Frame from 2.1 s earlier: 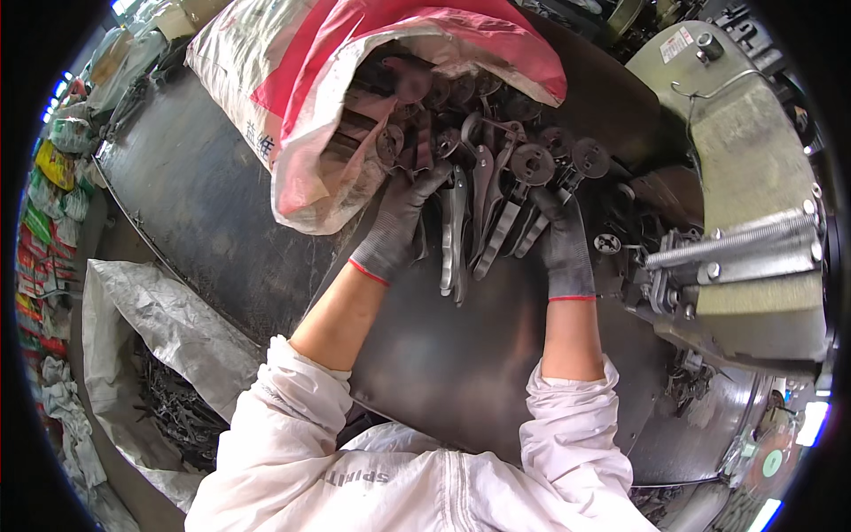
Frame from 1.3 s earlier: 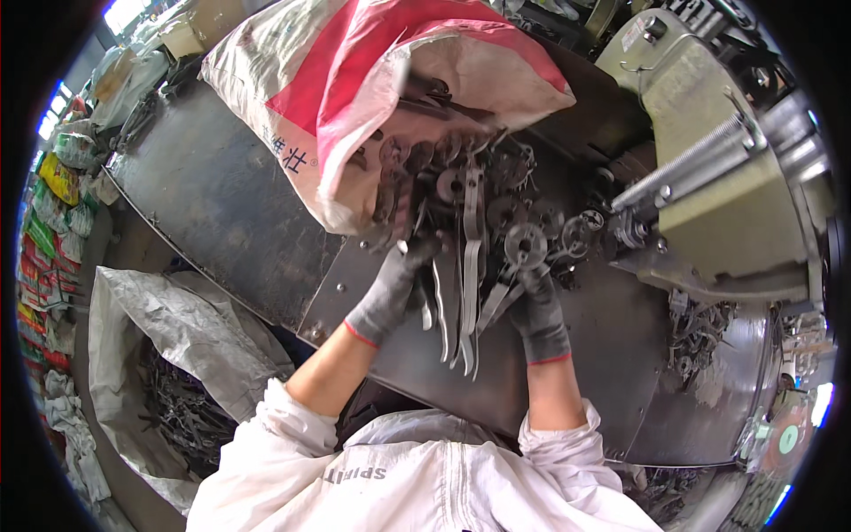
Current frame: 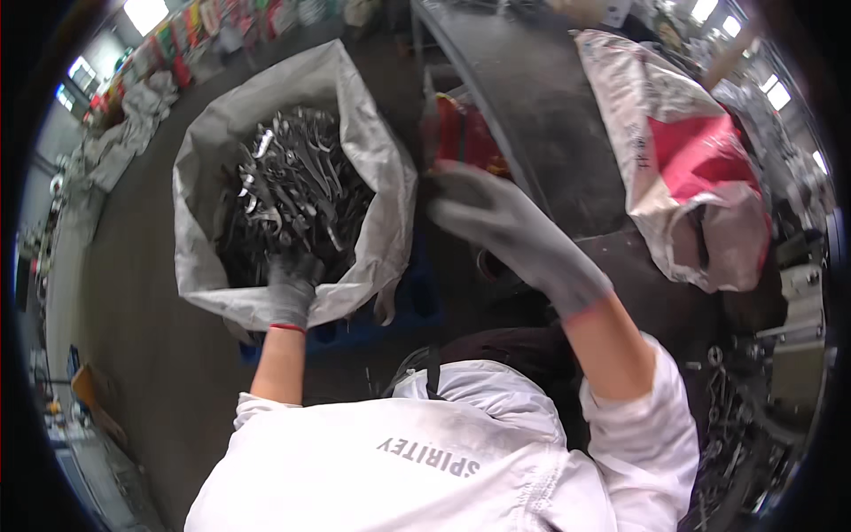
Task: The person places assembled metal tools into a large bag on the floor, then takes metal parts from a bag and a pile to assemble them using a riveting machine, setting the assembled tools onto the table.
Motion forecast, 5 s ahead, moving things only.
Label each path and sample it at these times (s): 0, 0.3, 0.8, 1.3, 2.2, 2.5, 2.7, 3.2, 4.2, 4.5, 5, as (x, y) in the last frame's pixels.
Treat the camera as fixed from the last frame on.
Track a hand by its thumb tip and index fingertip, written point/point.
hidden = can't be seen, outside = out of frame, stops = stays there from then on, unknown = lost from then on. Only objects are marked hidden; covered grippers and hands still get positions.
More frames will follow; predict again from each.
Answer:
bunch of assembled metal tools: (283, 206) (310, 192) (310, 192) hidden hidden hidden hidden hidden hidden hidden hidden
large white woven bag: (293, 193) (312, 190) (327, 178) (751, 300) stops
metal lever with flat head: hidden hidden hidden hidden (708, 314) (710, 354) (715, 370) (706, 367) (699, 383) (712, 381) (678, 368)
metal handle with round plunger: hidden hidden hidden hidden (725, 501) (753, 465) (751, 427) (734, 397) (727, 402) (728, 403) (719, 380)
metal lever with flat head: hidden hidden hidden hidden hidden hidden hidden hidden (662, 224) (665, 214) (688, 251)
left hand: (279, 250)/(290, 235) (372, 294)/(369, 277) (337, 233)/(333, 226) (694, 269)/(703, 263) (704, 318)/(702, 316) (709, 349)/(694, 350) (708, 364)/(696, 364) (690, 361)/(693, 362) (677, 239)/(673, 224) (677, 236)/(683, 217) (702, 277)/(700, 260)
right hand: (434, 212)/(435, 172) (670, 371)/(667, 351) (681, 437)/(687, 419) (651, 463)/(658, 458) (682, 501)/(705, 506) (719, 469)/(727, 466) (717, 411)/(715, 405) (694, 390)/(695, 383) (686, 398)/(686, 391) (688, 390)/(693, 382) (669, 483)/(681, 470)

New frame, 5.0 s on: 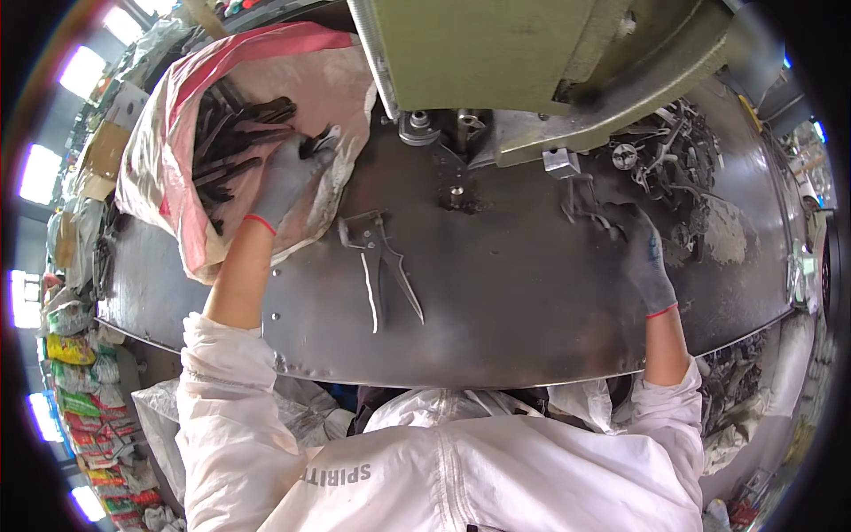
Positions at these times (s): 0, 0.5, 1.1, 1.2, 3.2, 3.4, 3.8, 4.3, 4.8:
metal lever with flat head: (312, 149) (341, 147) (430, 194) (435, 192) (436, 221) (411, 282) stops
metal handle with round plunger: (598, 213) (530, 203) (483, 202) (486, 202) (476, 245) (432, 275) stops
metal lever with flat head: hidden hidden hidden hidden (431, 242) (415, 248) (410, 244) (414, 221) (422, 205)
metal handle with round plunger: hidden hidden hidden hidden hidden hidden hidden (560, 187) (492, 206)
left hand: (330, 153)/(313, 148) (363, 156)/(348, 154) (454, 199)/(434, 203) (457, 193)/(448, 199) (439, 255)/(439, 238) (431, 245)/(434, 243) (429, 238)/(436, 238) (426, 214)/(429, 210) (425, 202)/(424, 181)
right hand: (622, 230)/(613, 207) (527, 190)/(522, 180) (478, 203)/(475, 182) (481, 204)/(480, 183) (484, 212)/(485, 187) (597, 110)/(590, 105) (574, 49)/(572, 51) (562, 187)/(559, 168) (490, 192)/(485, 184)

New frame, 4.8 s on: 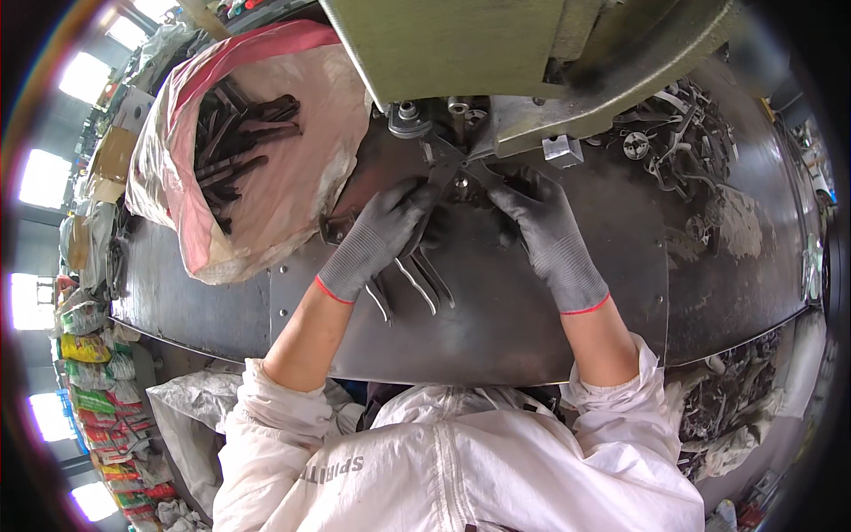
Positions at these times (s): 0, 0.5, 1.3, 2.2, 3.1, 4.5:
metal lever with flat head: (428, 197) (434, 186) (445, 207) (464, 222) (354, 308) (354, 308)
metal handle with round plunger: (499, 197) (505, 190) (505, 210) (496, 223) (369, 296) (369, 296)
metal lever with flat head: hidden hidden hidden (291, 124) (377, 219) (431, 190)
metal handle with round plunger: hidden hidden hidden hidden (618, 144) (487, 193)
left hand: (427, 194)/(427, 173) (441, 213)/(456, 173) (305, 109)/(293, 103) (296, 143)/(292, 132) (392, 227)/(371, 212) (437, 205)/(432, 198)
right hand: (493, 182)/(489, 175) (496, 187)/(489, 168) (500, 201)/(496, 186) (493, 214)/(488, 194) (633, 145)/(623, 129) (479, 191)/(479, 177)

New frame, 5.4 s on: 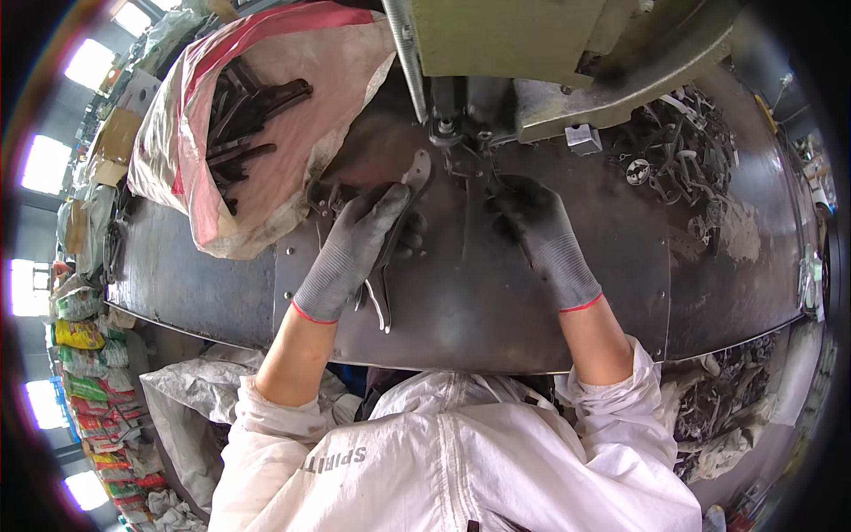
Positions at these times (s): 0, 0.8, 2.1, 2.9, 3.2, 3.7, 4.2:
metal lever with flat head: (465, 213) (417, 248) (417, 248) (417, 248) (417, 248) hidden hidden
metal handle with round plunger: (501, 206) (446, 251) (446, 251) (446, 251) (446, 251) hidden hidden
metal lever with flat head: (402, 210) (435, 205) (424, 197) (488, 205) (485, 176) (412, 253) (412, 253)
metal handle with round plunger: hidden (681, 149) (501, 195) (513, 213) (489, 226) (453, 235) (416, 244)
metal lever with flat head: hidden hidden hidden (297, 129) (439, 203) (433, 202) (451, 187)
metal handle with round plunger: hidden hidden hidden hidden hidden (604, 150) (526, 189)
left hand: (398, 180)/(412, 198) (420, 196)/(430, 203) (376, 130)/(370, 131) (297, 142)/(291, 110) (449, 250)/(449, 222) (439, 225)/(444, 216) (440, 197)/(460, 177)
right hand: (500, 203)/(495, 187) (675, 166)/(664, 148) (501, 193)/(495, 172) (512, 210)/(508, 185) (485, 203)/(485, 176) (616, 140)/(607, 127) (513, 170)/(510, 152)

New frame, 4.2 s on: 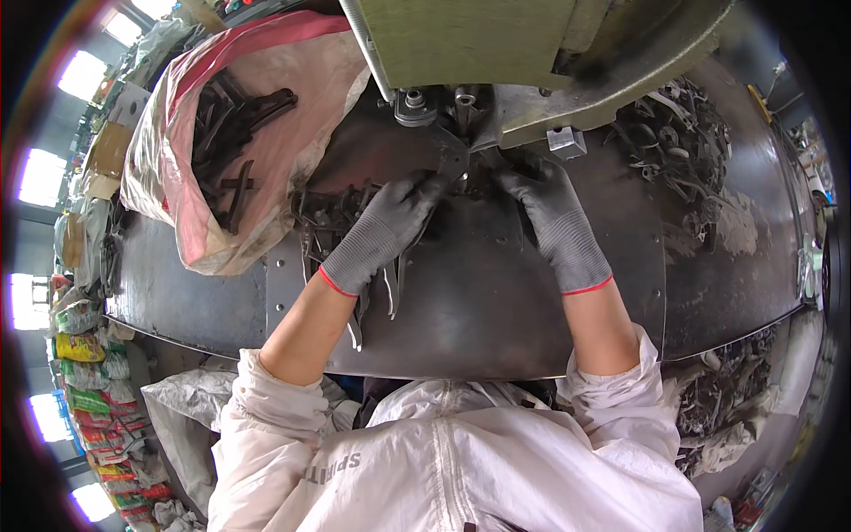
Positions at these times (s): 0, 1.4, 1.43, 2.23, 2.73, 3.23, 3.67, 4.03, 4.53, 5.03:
metal lever with flat head: (436, 193) (439, 207) (432, 208) (458, 222) (397, 281) stops
metal handle with round plunger: (512, 193) (493, 207) (487, 206) (499, 218) (456, 241) (407, 269) stops
metal lever with flat head: (239, 196) (239, 196) (239, 196) (272, 185) (410, 221) (418, 196) (435, 190) (435, 190) (433, 207) (459, 220)
metal handle with round plunger: hidden hidden hidden hidden (657, 150) (574, 187) (524, 191) (483, 197) (488, 207) (495, 217)
metal lever with flat head: hidden hidden hidden hidden (241, 174) (241, 174) (241, 174) (241, 174) (246, 171) (299, 162)
left hand: (425, 204)/(444, 182) (363, 143)/(359, 139) (337, 142)/(332, 137) (269, 163)/(281, 145) (429, 247)/(432, 231) (411, 200)/(414, 190) (440, 201)/(434, 173) (425, 205)/(436, 182) (249, 162)/(248, 153) (303, 156)/(303, 153)
right hand: (498, 173)/(495, 154) (480, 187)/(479, 176) (480, 186)/(478, 175) (486, 203)/(480, 187) (634, 165)/(632, 144) (564, 168)/(558, 157) (514, 166)/(509, 153) (478, 185)/(474, 167) (482, 187)/(479, 172) (487, 201)/(481, 189)

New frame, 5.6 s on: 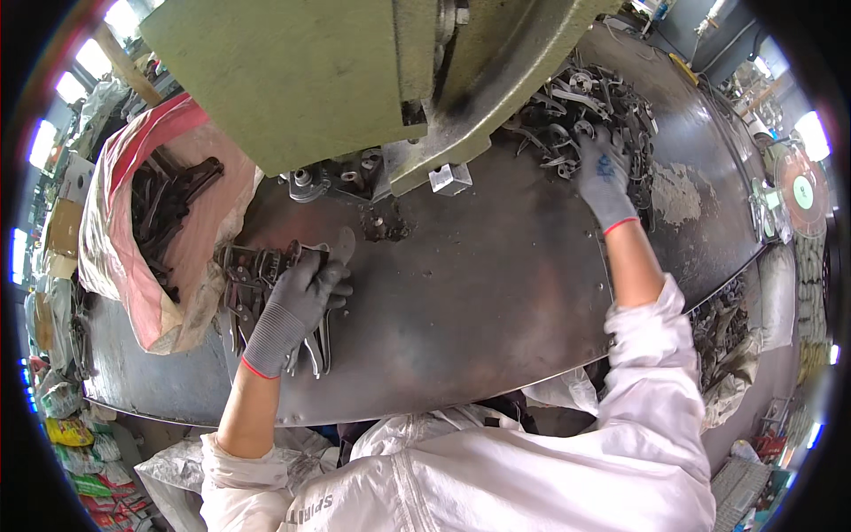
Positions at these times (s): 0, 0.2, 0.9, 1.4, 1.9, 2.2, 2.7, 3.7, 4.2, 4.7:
metal lever with flat head: (330, 269) (351, 273) (347, 242) (347, 262) (348, 252) (370, 261) (343, 320) stops
metal handle with round plunger: (588, 140) (588, 143) (412, 229) (418, 242) (422, 240) (425, 253) (375, 299) stops
metal lever with flat head: hidden hidden hidden hidden hidden (186, 200) (364, 270) (360, 223) (361, 223) (361, 237)
metal handle with round plunger: hidden hidden hidden hidden hidden hidden (531, 165) (409, 229) (411, 228) (409, 244)
left hand: (338, 269)/(342, 263) (354, 273)/(359, 267) (352, 243)/(356, 215) (337, 225)/(328, 230) (171, 231)/(162, 209) (187, 219)/(173, 202) (377, 278)/(370, 247) (347, 246)/(365, 218) (359, 227)/(361, 224) (363, 241)/(362, 237)
right hand: (584, 150)/(581, 129) (591, 156)/(589, 142) (389, 217)/(387, 202) (399, 227)/(396, 217) (402, 224)/(403, 213) (403, 239)/(402, 232) (535, 168)/(547, 160) (403, 223)/(402, 201) (403, 219)/(400, 202) (401, 230)/(398, 210)

